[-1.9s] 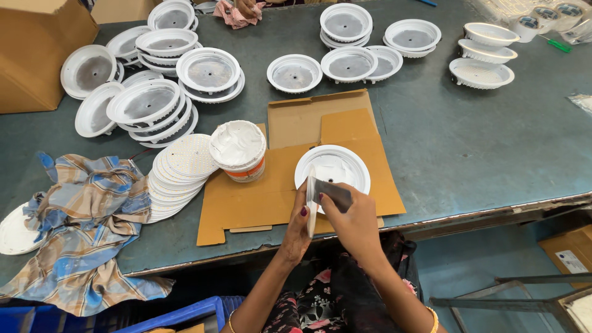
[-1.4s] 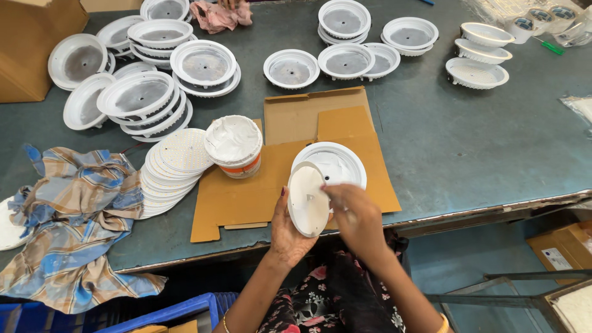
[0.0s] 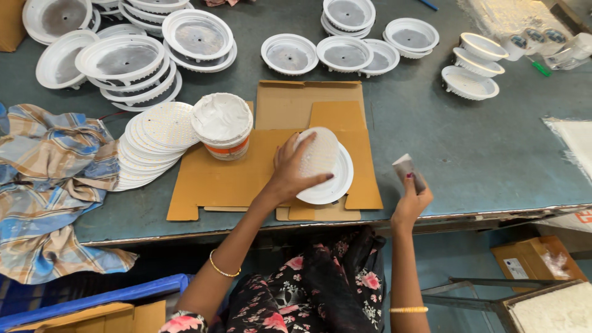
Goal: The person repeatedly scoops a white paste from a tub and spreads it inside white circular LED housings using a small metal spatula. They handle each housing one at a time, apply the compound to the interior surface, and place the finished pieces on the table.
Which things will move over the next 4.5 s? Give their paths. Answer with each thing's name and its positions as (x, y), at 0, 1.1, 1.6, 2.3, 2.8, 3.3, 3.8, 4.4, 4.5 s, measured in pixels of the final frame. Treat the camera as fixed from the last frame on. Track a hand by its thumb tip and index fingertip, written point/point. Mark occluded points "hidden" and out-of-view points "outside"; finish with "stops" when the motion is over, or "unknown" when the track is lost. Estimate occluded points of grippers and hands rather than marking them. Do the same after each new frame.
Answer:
small metal spatula: (408, 172) (421, 177) (421, 177) (417, 172) (420, 171) (421, 169) (233, 113) (238, 117) (237, 116)
round flat LED board: (317, 154) (389, 122) (440, 108) stops
white circular LED housing: (324, 178) (401, 120) (447, 106) (441, 104) stops
white circular LED housing: (344, 54) (344, 54) (344, 54) (351, 57) (399, 23) (322, 172) (314, 177) stops
left hand: (330, 180)/(312, 135) (374, 111)/(374, 120) (445, 97)/(433, 100) (372, 64)/(378, 56) (404, 35)/(402, 28) (311, 200)/(321, 192) (281, 172)/(265, 162) (278, 167)/(271, 163) (279, 167)/(271, 164)
right hand: (410, 174)/(411, 168) (425, 181)/(425, 177) (424, 180)/(422, 174) (422, 177)/(423, 174) (423, 174)/(424, 169) (425, 172)/(427, 167) (241, 110)/(233, 107) (241, 120)/(236, 118) (239, 116)/(234, 110)

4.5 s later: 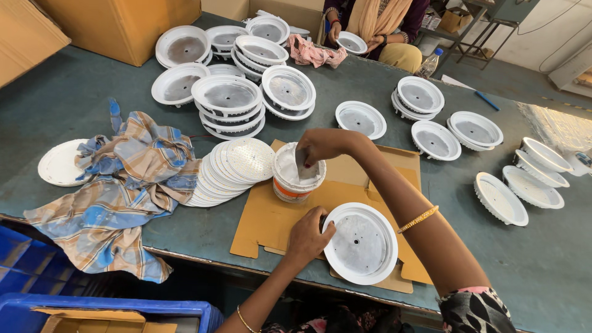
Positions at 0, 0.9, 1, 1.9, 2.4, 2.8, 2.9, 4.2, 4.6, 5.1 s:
small metal spatula: (306, 166) (307, 166) (304, 154) (359, 235) (375, 261) (396, 258) (396, 258) (396, 272) (374, 298) (392, 267)
white circular LED housing: (360, 242) (358, 242) (359, 242) (353, 250) (367, 257) (377, 268) (377, 269) (377, 264) (377, 267) (375, 271)
left hand: (333, 224)/(324, 218) (333, 222)/(323, 218) (333, 222)/(323, 218) (330, 224)/(319, 230) (351, 230)/(343, 241) (368, 245)/(369, 234) (369, 247)/(369, 235) (375, 233)/(367, 242) (368, 243)/(368, 233) (366, 251)/(365, 236)
right hand: (308, 167)/(304, 160) (296, 163)/(295, 142) (301, 159)/(306, 142) (363, 260)/(360, 234) (373, 283)/(373, 263) (398, 254)/(395, 254) (397, 252)/(394, 253) (396, 284)/(390, 263) (372, 301)/(371, 285) (393, 268)/(391, 255)

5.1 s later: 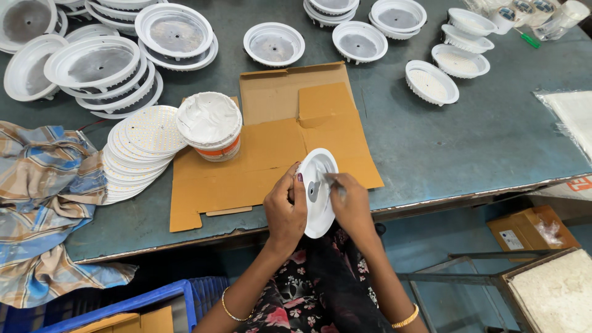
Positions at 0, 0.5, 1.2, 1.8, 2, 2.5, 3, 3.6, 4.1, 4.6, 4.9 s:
small metal spatula: (333, 183) (341, 184) (342, 189) (344, 188) (332, 180) (306, 220) (309, 218) (326, 216) (321, 220) (314, 205) (350, 181)
white circular LED housing: (316, 192) (317, 193) (321, 201) (318, 199) (318, 201) (318, 193) (320, 188) (321, 188) (325, 191) (312, 181) (303, 181)
left hand: (299, 177)/(297, 164) (299, 178)/(297, 164) (305, 197)/(301, 177) (296, 192)/(296, 174) (296, 192)/(298, 176) (288, 174)/(294, 172) (290, 167)/(285, 188) (292, 169)/(297, 164) (302, 176)/(304, 164) (281, 153)/(280, 172) (268, 156)/(265, 173)
right hand: (334, 183)/(330, 172) (339, 189)/(334, 179) (337, 187)/(341, 188) (337, 189)/(338, 184) (325, 181)/(327, 177) (319, 233)/(307, 216) (314, 226)/(309, 207) (324, 218)/(321, 204) (319, 225)/(318, 210) (332, 218)/(315, 205) (346, 182)/(344, 173)

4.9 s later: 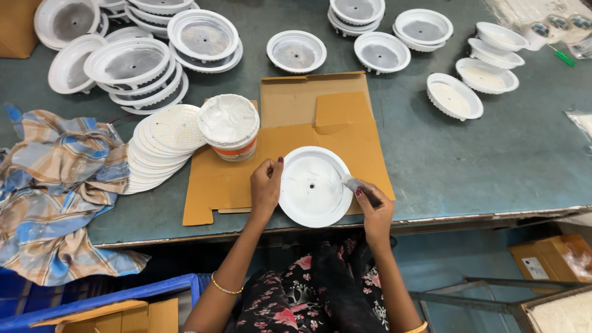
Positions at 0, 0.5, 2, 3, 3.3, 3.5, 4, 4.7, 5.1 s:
small metal spatula: (362, 190) (362, 187) (237, 102) (250, 121) (257, 143) (255, 168) (280, 186) (330, 179) (333, 178)
round flat LED board: (177, 128) (177, 128) (188, 185) (189, 187) (231, 178) (251, 185) (273, 193) (287, 192) (294, 197)
left hand: (281, 159)/(277, 176) (181, 146)/(161, 130) (121, 197)/(167, 172) (129, 196)/(182, 156) (182, 185)/(224, 156) (218, 191)/(254, 163) (245, 199)/(281, 174) (258, 201)/(295, 163) (274, 216)/(294, 162)
right hand: (358, 190)/(356, 181) (358, 190)/(358, 182) (241, 107)/(228, 92) (248, 122)/(253, 110) (266, 155)/(255, 136) (261, 189)/(257, 155) (283, 215)/(278, 183) (332, 175)/(325, 172) (337, 174)/(329, 177)

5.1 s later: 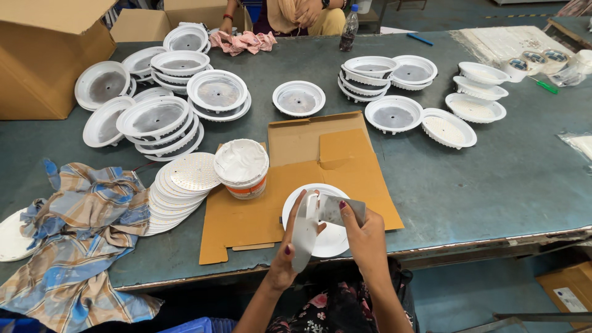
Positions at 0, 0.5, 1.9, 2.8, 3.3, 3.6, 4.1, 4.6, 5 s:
small metal spatula: (340, 211) (345, 209) (322, 249) (341, 241) (350, 242) (356, 212) (329, 244) (335, 233) (340, 216)
round flat LED board: (304, 230) (307, 232) (319, 222) (323, 219) (329, 209) (319, 211) (317, 213) stops
left hand: (286, 249)/(302, 197) (290, 250)/(311, 201) (291, 190)/(331, 198) (304, 202)/(331, 202) (337, 220)/(325, 176) (308, 212)/(317, 183) (300, 213)/(315, 189) (287, 203)/(325, 196) (285, 205)/(319, 193)
right hand: (343, 206)/(336, 210) (339, 208)/(338, 206) (340, 262)/(326, 255) (344, 244)/(340, 229) (341, 240)/(339, 230) (350, 212)/(352, 204) (327, 245)/(324, 232) (339, 235)/(328, 219) (345, 224)/(335, 209)

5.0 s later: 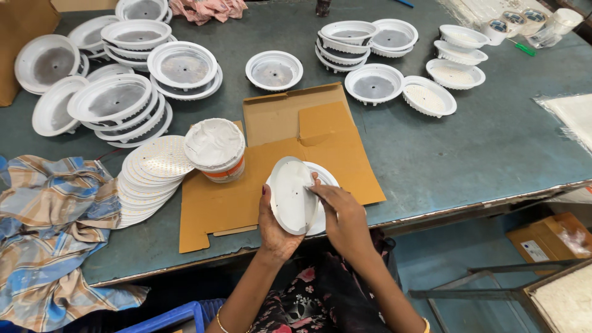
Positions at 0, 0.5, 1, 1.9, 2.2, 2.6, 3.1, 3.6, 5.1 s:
small metal spatula: (320, 194) (321, 201) (295, 233) (406, 172) (404, 173) (403, 173) (399, 175) stops
white circular LED housing: (313, 194) (313, 194) (313, 194) (313, 194) (313, 194) (313, 194) (323, 187) (440, 90) (503, 119)
round flat LED board: (293, 195) (293, 196) (292, 191) (307, 197) (307, 197) (307, 197) (317, 186) (435, 90) (503, 120)
white circular LED housing: (374, 83) (374, 83) (374, 83) (374, 83) (374, 83) (374, 83) (374, 83) (374, 83) (385, 85)
left hand: (262, 186)/(298, 172) (274, 196)/(294, 175) (255, 180)/(301, 172) (271, 162)/(299, 161) (266, 168)/(293, 168) (258, 208)/(251, 199) (283, 210)/(280, 197) (399, 103)/(395, 91) (396, 95)/(397, 89)
right hand: (325, 202)/(314, 188) (316, 204)/(310, 192) (305, 247)/(295, 221) (413, 173)/(406, 171) (411, 174)/(404, 172) (409, 174)/(403, 174) (406, 176)/(399, 173) (402, 176)/(394, 173) (403, 174)/(395, 170)

